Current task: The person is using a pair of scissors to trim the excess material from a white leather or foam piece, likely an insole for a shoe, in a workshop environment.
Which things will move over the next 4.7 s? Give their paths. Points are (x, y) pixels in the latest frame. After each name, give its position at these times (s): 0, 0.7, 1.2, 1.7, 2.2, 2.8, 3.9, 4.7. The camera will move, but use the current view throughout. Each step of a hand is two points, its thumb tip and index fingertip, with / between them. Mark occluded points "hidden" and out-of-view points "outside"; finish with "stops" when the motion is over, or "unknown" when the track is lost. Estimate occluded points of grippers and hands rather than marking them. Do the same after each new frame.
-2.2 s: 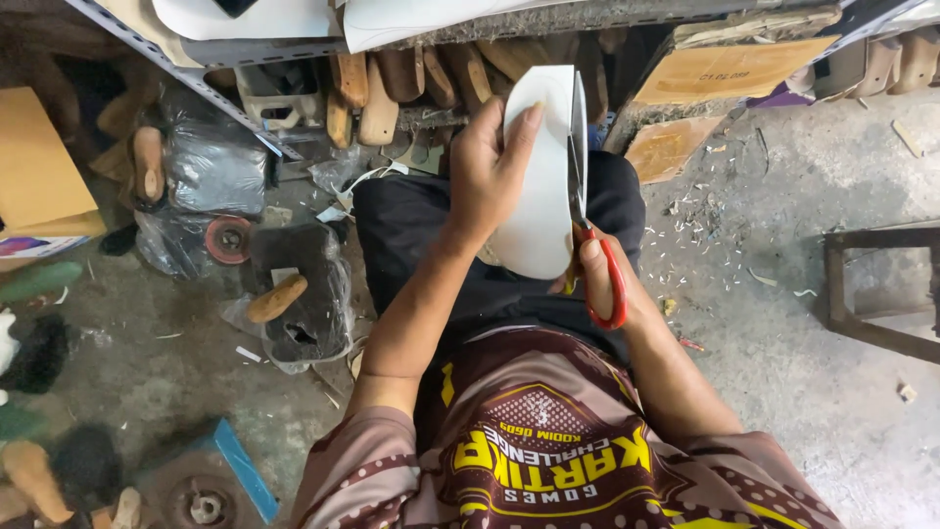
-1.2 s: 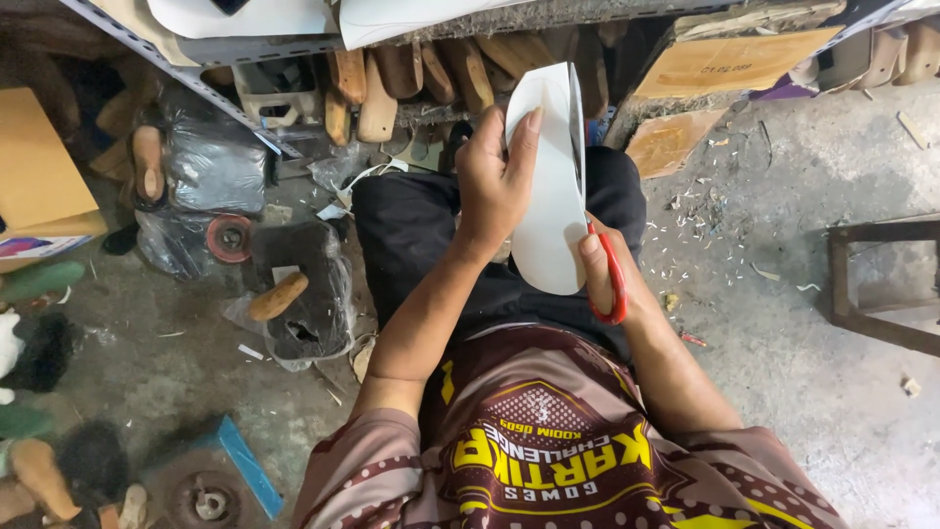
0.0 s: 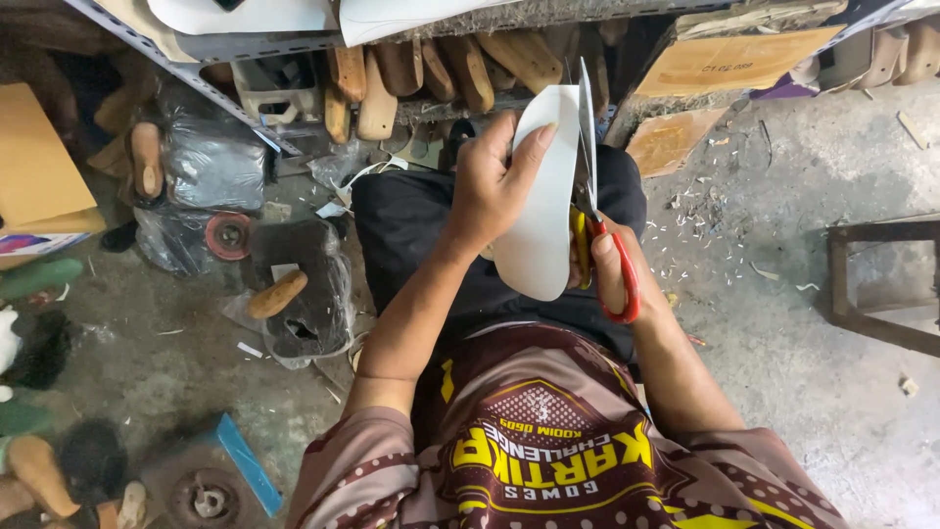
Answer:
white insole piece: (542, 194) (520, 211) (504, 213) (485, 211) (505, 172) (484, 173) (465, 165) (451, 155)
left hand: (544, 131)/(529, 156) (538, 143)/(529, 163) (540, 143)/(535, 161) (524, 152)/(523, 162) (527, 177)/(532, 150) (537, 123)/(548, 170) (543, 135)/(565, 145) (530, 134)/(562, 162)
right hand: (595, 239)/(565, 259) (601, 247)/(558, 243) (601, 245)/(570, 262) (595, 250)/(575, 266) (616, 217)/(567, 234) (588, 235)/(542, 233) (594, 238)/(555, 248) (594, 246)/(562, 259)

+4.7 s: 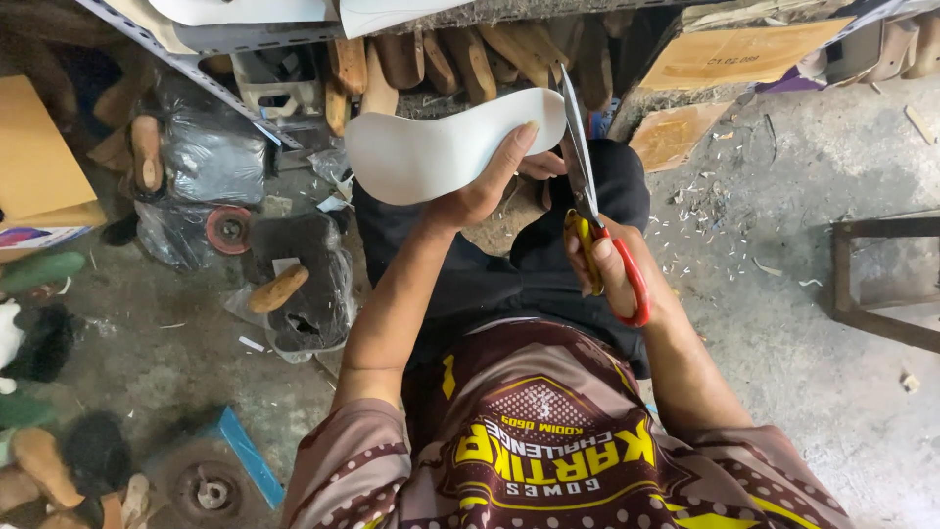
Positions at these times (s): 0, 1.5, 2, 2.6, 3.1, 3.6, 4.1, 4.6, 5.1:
red and yellow handled scissors: (589, 217) (591, 226) (598, 224) (583, 159) (585, 204) (575, 206) stops
white insole piece: (452, 150) (434, 134) (432, 132) (465, 129) (459, 122) stops
left hand: (533, 129)/(565, 157) (503, 143)/(534, 176) (512, 155)/(533, 179) (547, 142)/(534, 133) (526, 126)/(499, 93) (519, 123)/(494, 91) (521, 124)/(490, 91) (520, 121)/(488, 87) (515, 118)/(494, 92)
right hand: (597, 243)/(565, 255) (593, 248)/(590, 280) (602, 251)/(612, 275) (545, 176)/(555, 196) (583, 241)/(557, 229) (570, 240)/(553, 237) (572, 234)/(553, 238) (574, 235)/(554, 235) (570, 230)/(559, 243)

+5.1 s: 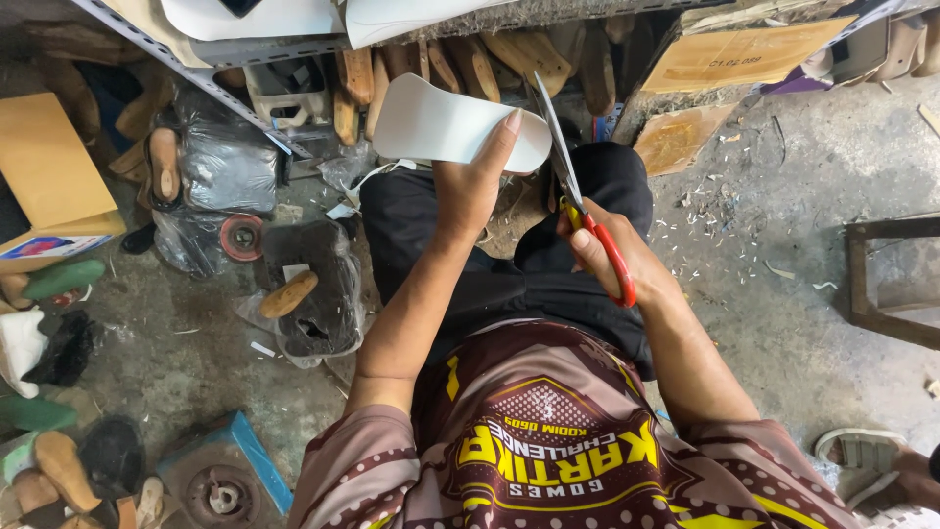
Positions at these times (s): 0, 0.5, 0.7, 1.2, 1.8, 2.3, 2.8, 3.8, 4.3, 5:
red and yellow handled scissors: (577, 206) (579, 204) (577, 203) (582, 197) (601, 178) (623, 167) (650, 164) (642, 164) (641, 159) (588, 152)
white insole piece: (458, 126) (460, 128) (460, 127) (456, 124) (476, 123) (503, 11) outside outside stops
white insole piece with traced outline: hidden hidden hidden hidden outside outside outside outside outside (574, 133)
left hand: (515, 122)/(495, 97) (514, 116)/(501, 98) (512, 115)/(502, 99) (502, 116)/(497, 107) (455, 99)/(454, 92) (484, 84)/(464, 67) outside outside outside (544, 177)/(547, 180)
right hand: (571, 230)/(561, 244) (579, 236)/(555, 236) (576, 238)/(556, 235) (582, 220)/(563, 235) (558, 193)/(567, 212) (596, 173)/(599, 184) (625, 168)/(613, 196) (618, 167)/(609, 191) (615, 164)/(603, 192) (554, 159)/(555, 171)

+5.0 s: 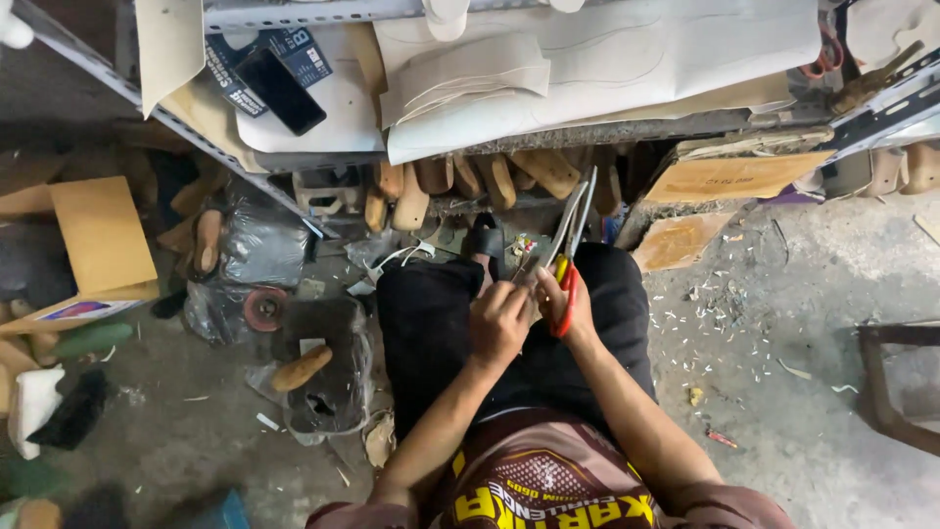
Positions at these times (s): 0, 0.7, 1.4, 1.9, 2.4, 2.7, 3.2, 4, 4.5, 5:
red and yellow handled scissors: (567, 260) (567, 247) (533, 331) (537, 313) (538, 314) (541, 313) (545, 314) (542, 324) (545, 328) (545, 332)
white insole piece with traced outline: (552, 247) (494, 208) (444, 211) (450, 230) (445, 235) (448, 238) (448, 239) (447, 222) (443, 218) (451, 215)
left hand: (528, 288)/(530, 290) (493, 284)/(495, 291) (476, 244)/(458, 225) (503, 256)/(470, 228) (499, 260)/(466, 231) (510, 265)/(476, 232) (509, 266)/(477, 233) (496, 259)/(470, 224) (488, 262)/(467, 222) (501, 280)/(485, 233)
right hand: (538, 268)/(540, 277) (551, 253)/(543, 270) (526, 347)/(510, 351) (534, 332)/(510, 330) (543, 332)/(514, 334) (546, 336)/(513, 333) (555, 332)/(522, 339) (552, 346)/(516, 346) (549, 345)/(526, 361) (555, 353)/(517, 355)

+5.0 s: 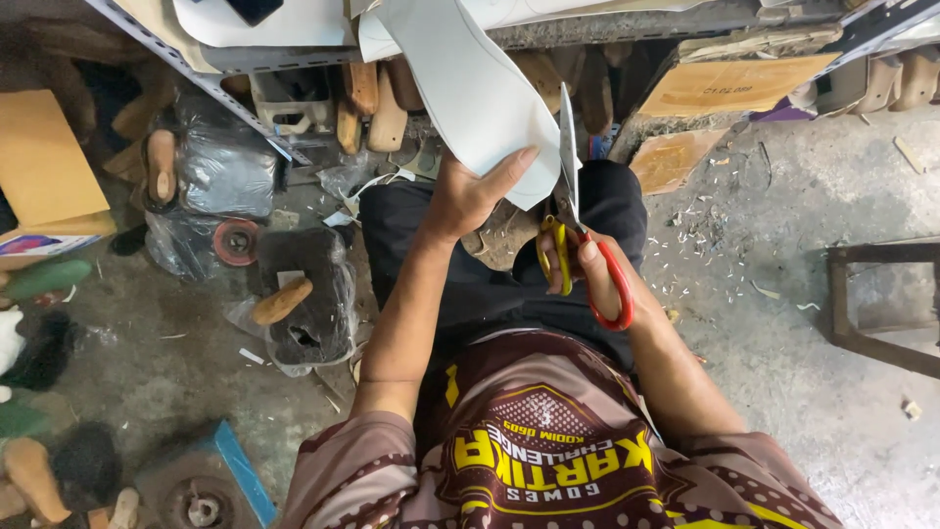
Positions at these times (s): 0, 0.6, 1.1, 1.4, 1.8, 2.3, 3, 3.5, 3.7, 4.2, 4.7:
white insole piece with traced outline: (473, 91) (477, 92) (491, 102) (485, 99) (487, 100) (493, 106) (504, 118) stops
left hand: (528, 165)/(517, 105) (520, 168)/(513, 109) (527, 176)/(523, 110) (522, 177)/(516, 110) (488, 115)/(487, 96) (500, 131)/(503, 105) (522, 146)/(516, 151) stops
right hand: (584, 244)/(536, 251) (579, 247)/(553, 272) (581, 245)/(544, 262) (578, 243)/(550, 269) (576, 253)/(551, 272) (583, 254)/(551, 272) (585, 257)/(552, 271) (585, 261)/(551, 273) (584, 261)/(551, 274) (589, 260)/(554, 272) (586, 262)/(558, 277)

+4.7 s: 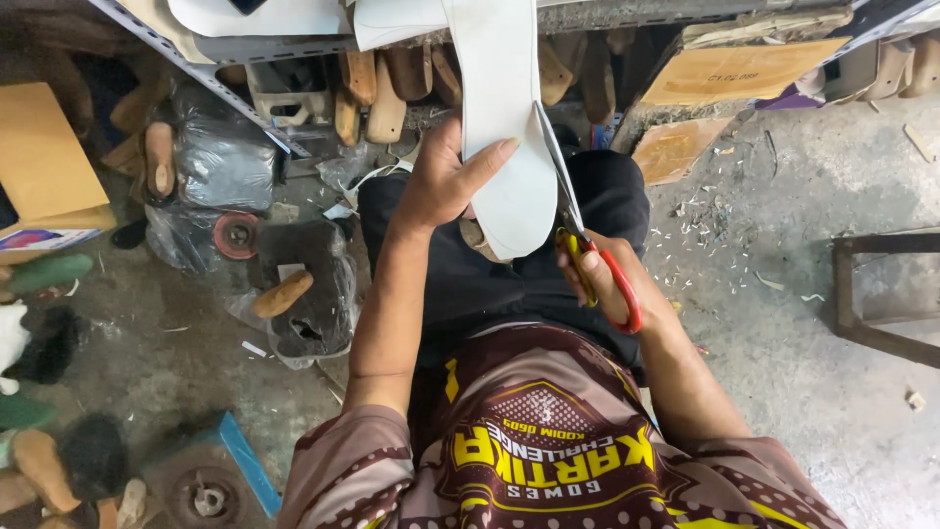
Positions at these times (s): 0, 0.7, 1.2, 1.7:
white insole piece with traced outline: (501, 112) (516, 129) (511, 124) (518, 129)
left hand: (522, 136)/(515, 136) (524, 168)/(525, 128) (526, 159)/(519, 134) (512, 123)/(511, 107)
right hand: (588, 255)/(560, 270) (585, 254)/(560, 269) (580, 247)/(561, 280) (565, 246)/(575, 282)

